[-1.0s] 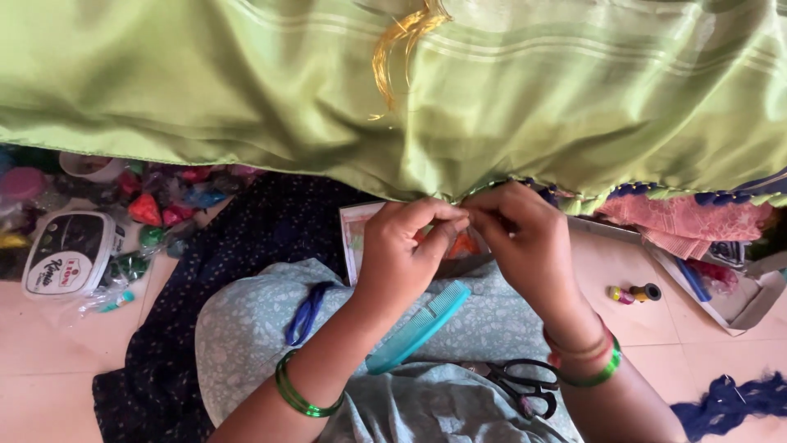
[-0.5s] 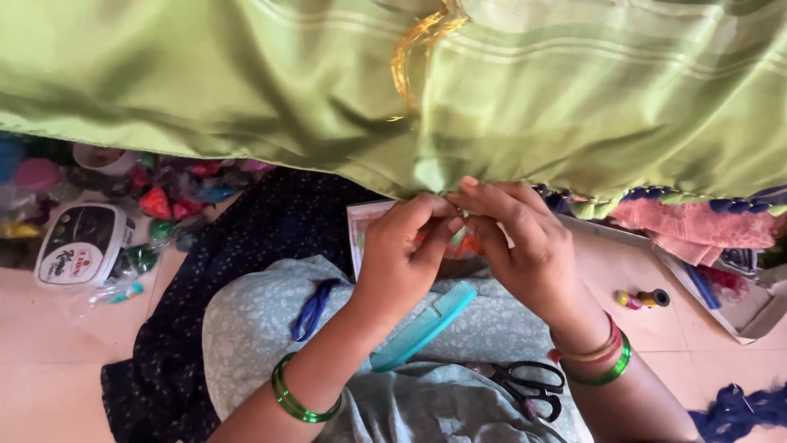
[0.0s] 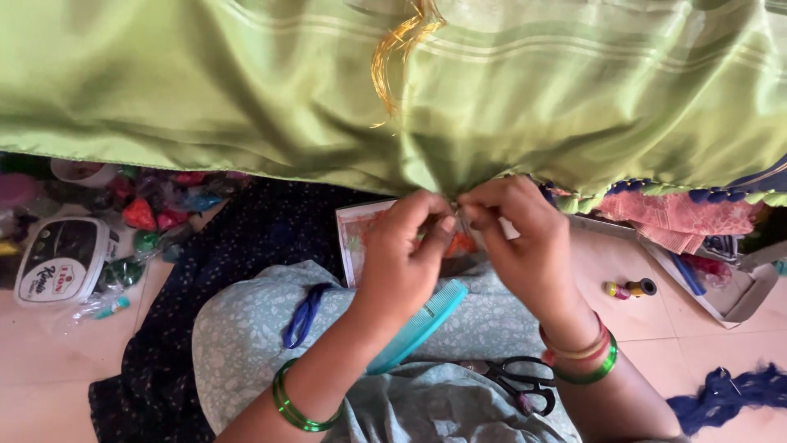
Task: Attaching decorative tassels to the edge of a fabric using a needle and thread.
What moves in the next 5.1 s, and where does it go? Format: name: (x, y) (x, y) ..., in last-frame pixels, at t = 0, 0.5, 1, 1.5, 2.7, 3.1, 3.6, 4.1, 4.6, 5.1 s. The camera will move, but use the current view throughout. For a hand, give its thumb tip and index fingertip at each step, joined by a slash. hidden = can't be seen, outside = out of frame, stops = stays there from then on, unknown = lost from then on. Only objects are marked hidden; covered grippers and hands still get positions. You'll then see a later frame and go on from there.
light green tassel: (457, 224) (468, 224) (454, 247) (454, 229) (453, 230) (458, 228) (440, 247) (448, 241) stops
thin gold thread strand: (455, 207) (462, 211) (462, 211) (462, 211) (459, 205) (458, 208) (436, 202) (450, 213) (461, 220) (457, 209)
left hand: (452, 217)/(446, 215) (456, 244)/(459, 235) (446, 231)/(471, 197) (432, 221)/(435, 208) (443, 207)/(440, 209) (455, 227)/(455, 217) (435, 227)/(430, 227) (453, 227)/(446, 222) (459, 230)/(452, 224) (437, 199)/(429, 203)
right hand: (472, 211)/(467, 198) (482, 191)/(488, 191) (482, 227)/(477, 217) (486, 217)/(485, 208) (497, 215)/(485, 200) (488, 216)/(477, 203) (462, 220)/(445, 207) (472, 229)/(469, 212) (480, 227)/(477, 218) (501, 221)/(506, 225)

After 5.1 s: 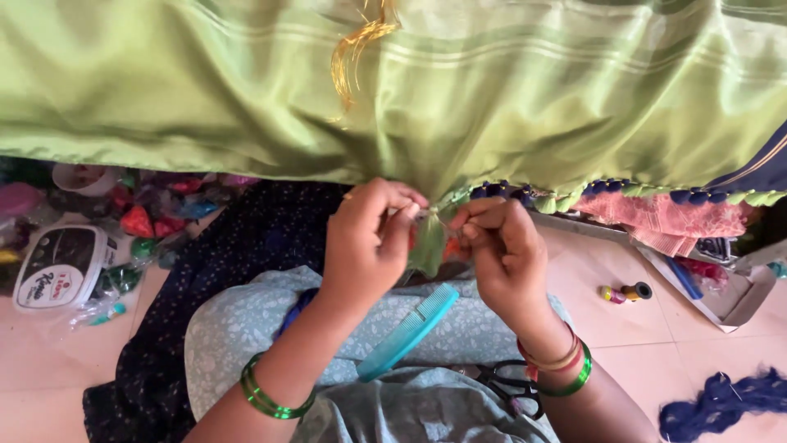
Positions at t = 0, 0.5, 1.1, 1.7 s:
black-handled scissors: (489, 378) (489, 378) (554, 417) (523, 307)
light green tassel: (428, 242) (433, 231) (424, 195) (429, 196)
thin gold thread strand: (433, 213) (432, 207) (425, 185) (429, 192)
left hand: (412, 204)/(404, 207) (425, 224)/(420, 223) (420, 201)/(416, 204) (414, 203)/(408, 207)
right hand: (477, 224)/(481, 228) (481, 344)/(475, 334) outside/(568, 430) (543, 355)/(543, 344)

